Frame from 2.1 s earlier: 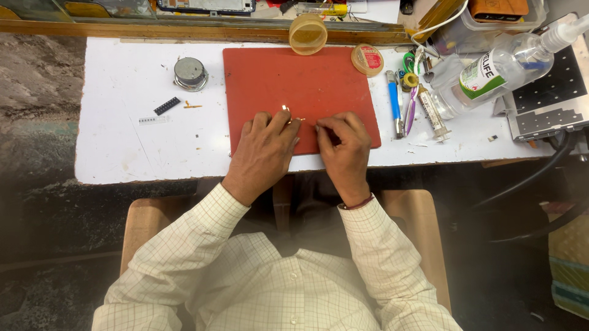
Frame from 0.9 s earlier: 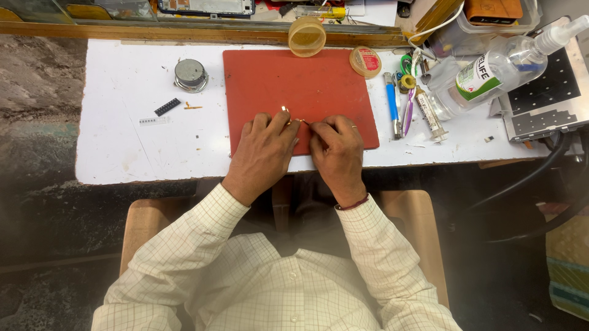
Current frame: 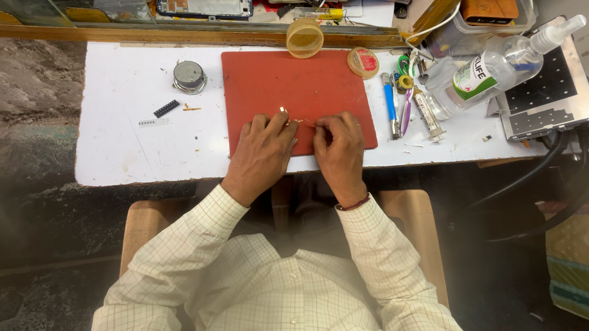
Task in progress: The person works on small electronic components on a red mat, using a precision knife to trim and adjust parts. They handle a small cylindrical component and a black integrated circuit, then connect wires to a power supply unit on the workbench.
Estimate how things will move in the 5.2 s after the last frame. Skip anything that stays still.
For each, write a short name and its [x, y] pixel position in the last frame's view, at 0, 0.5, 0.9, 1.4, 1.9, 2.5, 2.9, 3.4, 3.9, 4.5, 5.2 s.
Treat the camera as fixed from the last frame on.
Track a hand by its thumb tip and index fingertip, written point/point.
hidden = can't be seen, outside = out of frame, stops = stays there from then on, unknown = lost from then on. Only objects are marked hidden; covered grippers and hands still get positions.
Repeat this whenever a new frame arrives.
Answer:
small silver scalpel blade: [313, 125] [312, 126] [310, 125] [309, 126] [310, 125] [325, 94] [325, 94] [329, 96] [310, 123] stops
right hand: [320, 126]/[321, 123] [319, 129]/[320, 128] [315, 128]/[316, 127] [315, 129]/[315, 127] [315, 128]/[315, 126] [331, 95]/[335, 94] [334, 95]/[335, 96] [334, 98]/[337, 97] [317, 126]/[318, 124] stops

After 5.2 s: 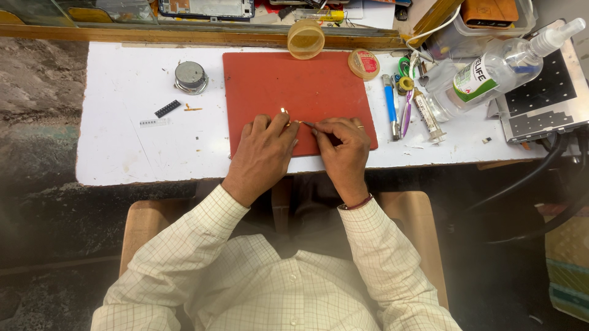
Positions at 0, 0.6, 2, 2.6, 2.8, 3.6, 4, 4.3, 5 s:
small silver scalpel blade: [309, 125] [309, 125] [325, 96] [315, 126] [311, 125] [317, 122] [348, 106] stops
right hand: [317, 128]/[317, 127] [316, 127]/[318, 125] [331, 98]/[334, 99] [320, 125]/[323, 124] [317, 125]/[321, 125] [323, 123]/[327, 123] [352, 110]/[355, 108] [353, 110]/[355, 107] [414, 110]/[426, 112]

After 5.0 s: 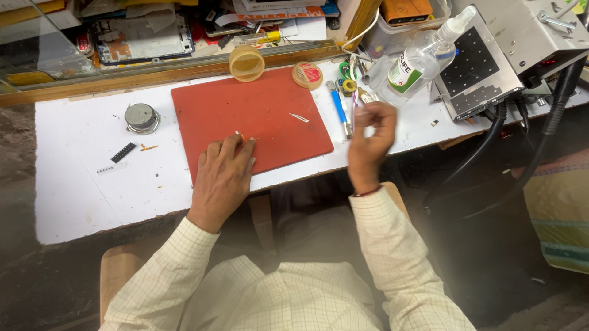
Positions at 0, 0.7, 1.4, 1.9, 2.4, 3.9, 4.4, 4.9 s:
clear Relife bottle with white nozzle: [415, 66] [439, 79] [417, 85] stops
orange-brown case stacked with phones: [406, 9] [406, 9] [406, 9] outside outside outside outside outside
left hand: [252, 160]/[250, 139] [250, 160]/[249, 138] [250, 146]/[247, 126] [309, 105]/[312, 85] outside outside outside outside
right hand: [358, 110]/[368, 109] [413, 89]/[463, 69] [424, 113]/[448, 71] [394, 2]/outside outside outside [369, 26]/[378, 4] outside

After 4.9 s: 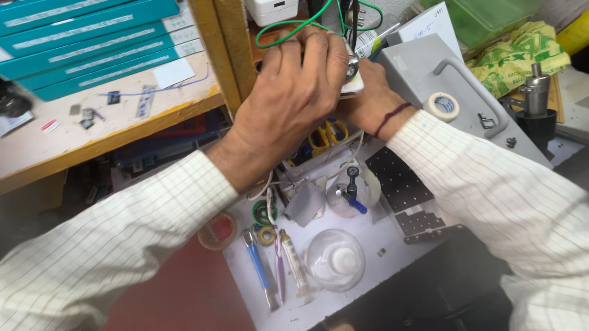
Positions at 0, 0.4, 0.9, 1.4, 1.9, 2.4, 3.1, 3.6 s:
orange-brown case stacked with phones: [308, 69] [314, 55] [320, 58] [323, 54] [318, 51] [318, 55] [319, 70] [294, 101]
left hand: [316, 61]/[314, 31] [316, 61]/[313, 25] [316, 62]/[315, 27] [320, 59]/[320, 25] [321, 51]/[321, 22] [321, 53]/[324, 22] [309, 71]/[314, 40] [305, 123]/[315, 94]
right hand: [320, 91]/[321, 73] [356, 93]/[358, 89] [403, 92]/[408, 90] [310, 124]/[308, 124] [307, 127]/[304, 120] [321, 105]/[317, 103] outside outside/[549, 311]

